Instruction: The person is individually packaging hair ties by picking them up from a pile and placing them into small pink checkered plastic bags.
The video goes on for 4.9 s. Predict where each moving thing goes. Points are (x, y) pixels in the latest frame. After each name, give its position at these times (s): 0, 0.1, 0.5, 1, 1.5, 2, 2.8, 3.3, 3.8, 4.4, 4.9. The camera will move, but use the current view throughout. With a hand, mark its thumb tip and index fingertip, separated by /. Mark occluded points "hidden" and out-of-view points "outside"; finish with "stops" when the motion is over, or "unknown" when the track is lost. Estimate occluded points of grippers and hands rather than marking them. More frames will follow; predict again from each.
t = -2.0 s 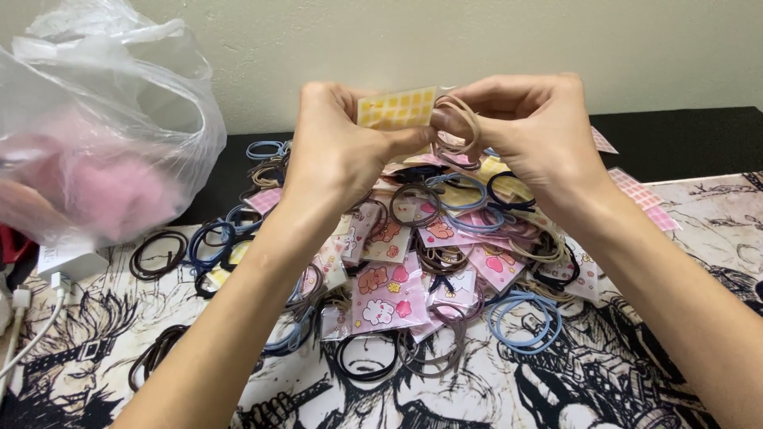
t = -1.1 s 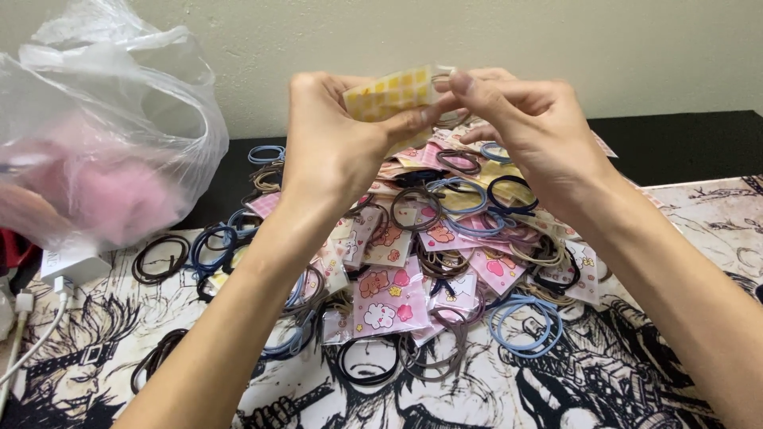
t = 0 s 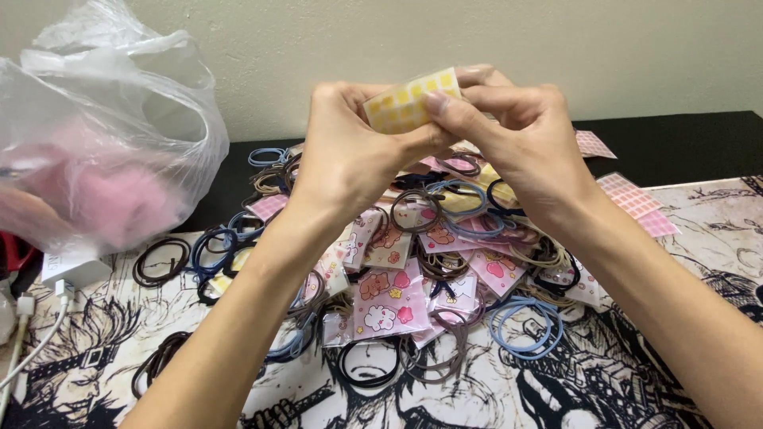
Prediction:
yellow checkered small bag: (411, 101) (418, 102) (444, 93) (450, 96) (449, 97) (417, 95) (439, 123) (430, 131) (432, 132) (433, 136) (427, 139)
left hand: (463, 127)/(459, 121) (473, 136)/(460, 120) (435, 92)/(431, 84) (443, 90)/(439, 76) (443, 97)/(434, 79) (411, 97)/(402, 99) (452, 121)/(429, 111) (434, 98)/(436, 97) (429, 98)/(434, 109) (426, 110)/(427, 125) (422, 130)/(417, 132)
right hand: (431, 105)/(415, 107) (434, 99)/(420, 116) (460, 73)/(441, 103) (454, 82)/(425, 104) (446, 88)/(416, 118) (445, 97)/(421, 101) (461, 100)/(452, 86) (458, 94)/(445, 91) (461, 94)/(445, 92) (461, 97)/(442, 100) (459, 104)/(436, 106)

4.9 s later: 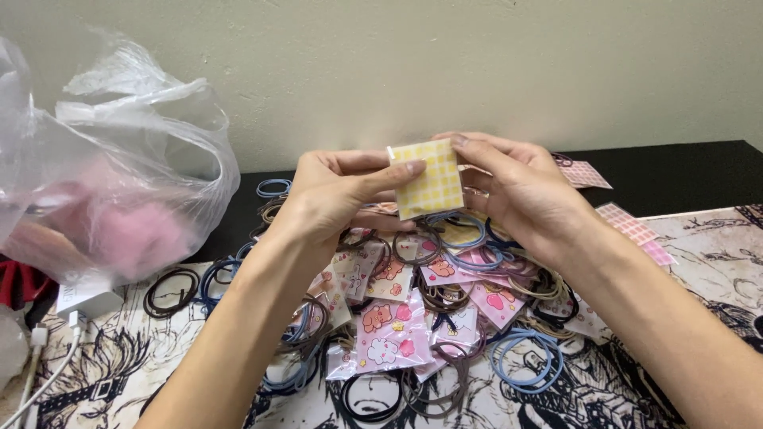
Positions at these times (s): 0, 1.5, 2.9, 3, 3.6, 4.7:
yellow checkered small bag: (426, 178) (430, 214) (401, 178) (402, 176) (406, 176) (404, 168)
left hand: (421, 172)/(416, 171) (425, 210)/(430, 199) (428, 173)/(420, 173) (423, 169)/(416, 171) (426, 165)/(420, 168) (412, 160)/(409, 157)
right hand: (455, 146)/(434, 146) (431, 176)/(423, 184) (437, 170)/(429, 170) (434, 167)/(427, 170) (441, 158)/(432, 159) (439, 151)/(434, 155)

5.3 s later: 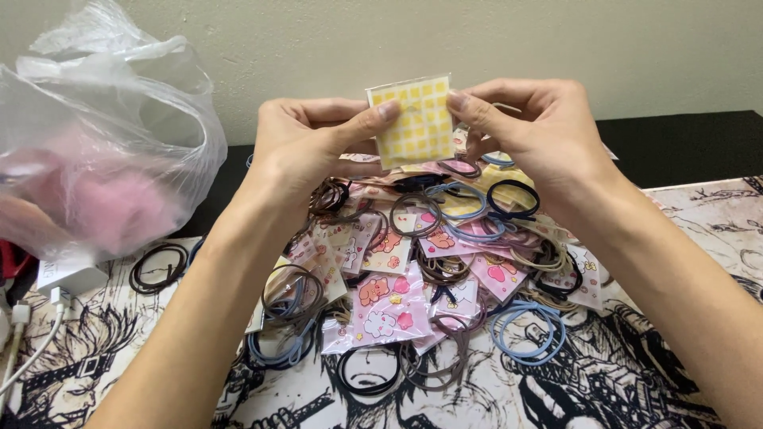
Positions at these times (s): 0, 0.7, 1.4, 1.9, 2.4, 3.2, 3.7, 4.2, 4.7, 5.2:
yellow checkered small bag: (411, 122) (410, 114) (356, 143) outside hidden hidden hidden hidden hidden hidden
yellow checkered small bag with cartoon front: (389, 250) (389, 250) hidden hidden hidden hidden (365, 253) (381, 188) (379, 134) (387, 186)
bunch of tan hair ties: (444, 268) (444, 268) (444, 268) (444, 268) (444, 268) (444, 268) (428, 275) (489, 141) (459, 147) (435, 233)
left hand: (396, 112)/(395, 116) (386, 102)/(390, 105) outside unknown
right hand: (453, 104)/(447, 106) (460, 83)/(447, 100) (385, 77)/(332, 52) outside (197, 44)/(209, 59) (424, 299)/(437, 288) (439, 269)/(438, 269) (504, 92)/(489, 119) (451, 170)/(455, 155) (414, 225)/(401, 225)

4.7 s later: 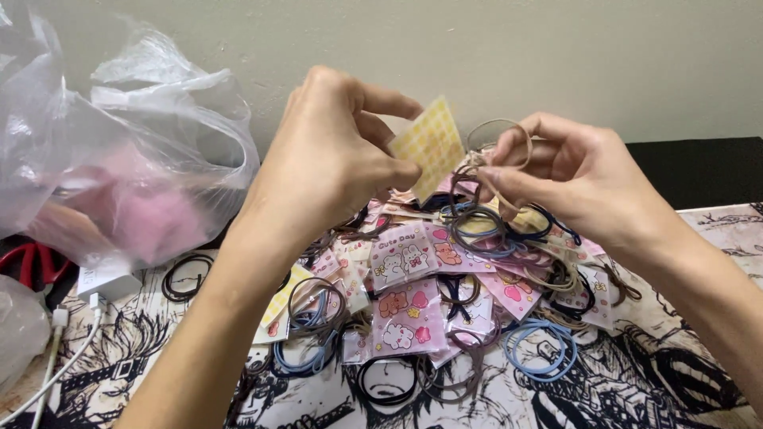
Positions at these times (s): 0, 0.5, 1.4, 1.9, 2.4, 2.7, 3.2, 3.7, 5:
yellow checkered small bag with cartoon front: (428, 148) (435, 194) (458, 159) (452, 174) (457, 166) (459, 138) (464, 147) (467, 146) (455, 182)
bunch of tan hair ties: (494, 161) (474, 238) (497, 175) (480, 193) (491, 183) (502, 173) (507, 172) stops
left hand: (408, 178)/(426, 117) (399, 202)/(441, 212) (500, 164)/(486, 170) (469, 194)/(466, 191) (457, 181)/(461, 182) (453, 153)/(456, 53) (456, 167)/(456, 97) (459, 159)/(479, 143) (481, 189)/(485, 166)
right hand: (485, 182)/(489, 168) (454, 230)/(440, 231) (489, 168)/(470, 170) (474, 188)/(460, 182) (489, 166)/(471, 168) (492, 160)/(480, 152) (486, 170)/(476, 162) (490, 165)/(480, 151) (477, 180)/(476, 181)

